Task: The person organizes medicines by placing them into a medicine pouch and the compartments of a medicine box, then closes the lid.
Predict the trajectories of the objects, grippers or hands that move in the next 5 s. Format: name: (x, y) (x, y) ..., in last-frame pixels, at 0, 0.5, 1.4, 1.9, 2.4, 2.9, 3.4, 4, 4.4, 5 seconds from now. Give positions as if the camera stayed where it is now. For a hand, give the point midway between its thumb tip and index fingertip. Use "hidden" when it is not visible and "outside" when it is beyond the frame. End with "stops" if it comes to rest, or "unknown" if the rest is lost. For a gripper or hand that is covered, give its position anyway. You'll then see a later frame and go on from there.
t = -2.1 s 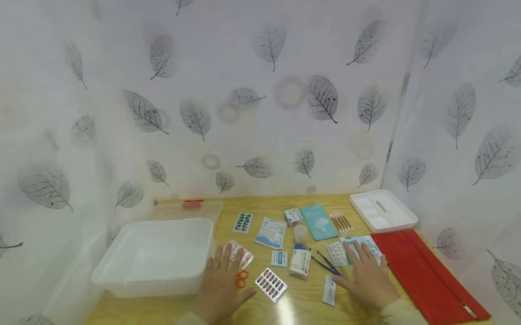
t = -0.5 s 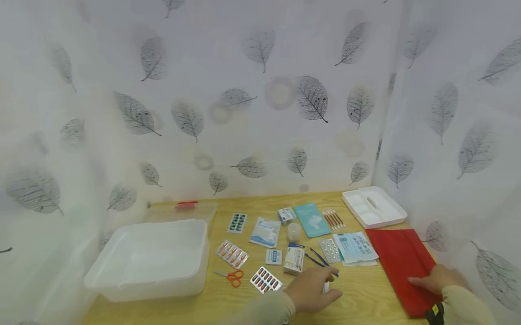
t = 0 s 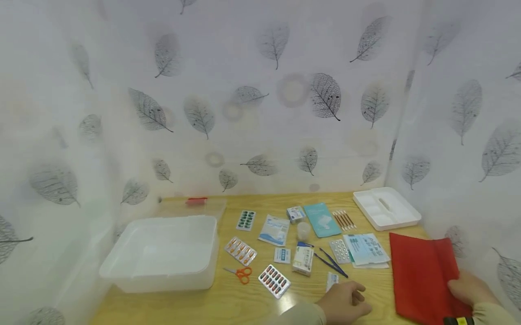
red zipper pouch: (421, 270) (420, 267) (357, 260) (302, 247) (270, 231) (286, 240) (292, 244) (279, 238) (262, 241) (263, 239)
left hand: (369, 300) (373, 299) (337, 259) (286, 237) (252, 230) (239, 242) (246, 249) (282, 247) (295, 251) (287, 249)

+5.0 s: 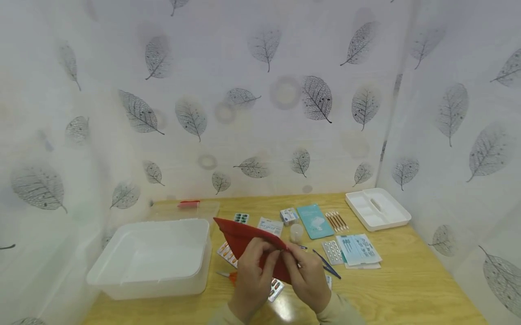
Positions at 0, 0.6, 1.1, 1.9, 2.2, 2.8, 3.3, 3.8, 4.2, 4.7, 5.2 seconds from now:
red zipper pouch: (254, 242) (267, 250) (270, 254) (286, 247) (285, 250) (282, 244) (276, 246) (267, 253) (258, 259) (252, 254) (249, 255)
left hand: (279, 251) (262, 248) (246, 246) (230, 235) (242, 235) (243, 244) (242, 243) (232, 245) (221, 250) (216, 252) (213, 252)
right hand: (282, 249) (292, 249) (308, 243) (333, 230) (331, 232) (322, 235) (308, 238) (302, 237) (296, 236) (312, 226) (337, 218)

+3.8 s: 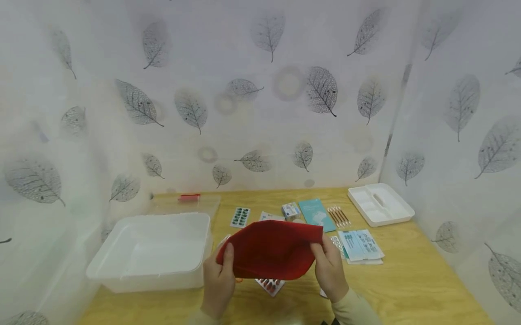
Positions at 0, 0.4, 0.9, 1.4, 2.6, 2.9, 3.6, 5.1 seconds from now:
red zipper pouch: (270, 250) (261, 256) (254, 251) (251, 252) (253, 253) (252, 253) (250, 253) (268, 264)
left hand: (234, 241) (222, 247) (218, 249) (215, 248) (219, 250) (219, 250) (215, 251) (229, 251)
right hand: (306, 234) (300, 233) (316, 223) (340, 214) (328, 232) (330, 230) (333, 215) (332, 223)

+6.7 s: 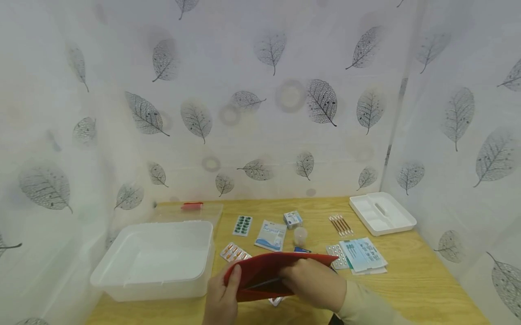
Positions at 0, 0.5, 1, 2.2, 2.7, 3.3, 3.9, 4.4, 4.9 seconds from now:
red zipper pouch: (273, 274) (264, 273) (249, 266) (251, 267) (251, 266) (258, 265) (267, 265) (269, 268) (272, 268)
teal flat packet: (265, 283) (264, 284) (253, 274) (254, 276) (254, 274) (256, 274) (265, 274) (264, 277) hidden
light blue and white sachets: (364, 255) (364, 255) (364, 255) (364, 255) (364, 259) (373, 226) (329, 237) (282, 270) (263, 280)
left hand: (242, 266) (227, 263) (213, 263) (216, 263) (215, 261) (219, 260) (231, 257) (236, 259) (241, 263)
right hand: (282, 284) (277, 280) (345, 231) (370, 255) (376, 254) (379, 217) (345, 230) (306, 261) (272, 271)

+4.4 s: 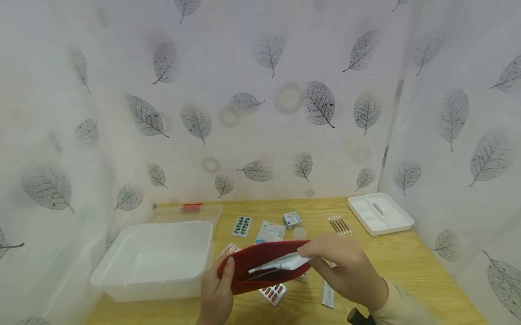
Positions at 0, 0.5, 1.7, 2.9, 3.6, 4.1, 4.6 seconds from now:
red zipper pouch: (269, 266) (272, 266) (269, 269) (207, 235) (221, 240) (238, 252) (241, 255)
light blue and white sachets: (281, 264) (262, 274) (245, 283) (199, 245) (214, 250) (227, 261) (229, 265)
white packet with blue wave print: (271, 233) (271, 233) (271, 233) (271, 233) (262, 243) (266, 228) (271, 209)
left hand: (236, 258) (241, 262) (231, 261) (158, 233) (178, 237) (195, 248) (197, 250)
right hand: (304, 258) (271, 269) (252, 281) (273, 244) (271, 247) unknown

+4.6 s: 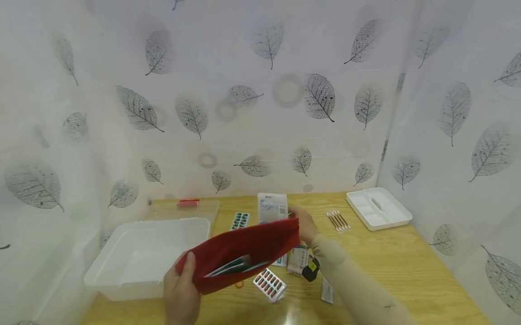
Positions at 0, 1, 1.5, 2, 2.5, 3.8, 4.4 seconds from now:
red zipper pouch: (240, 255) (266, 269) (268, 270) (270, 269) (275, 268) (227, 257) (224, 266)
light blue and white sachets: (229, 266) (252, 277) (252, 278) (256, 279) (262, 279) (220, 266) (215, 276)
white packet with blue wave print: (273, 209) (342, 207) (297, 262) (292, 262) (287, 269) (248, 245) (245, 254)
left hand: (196, 250) (227, 257) (230, 258) (235, 260) (241, 261) (181, 256) (181, 262)
right hand: (283, 218) (348, 212) (317, 254) (308, 258) (304, 268) (333, 229) (318, 244)

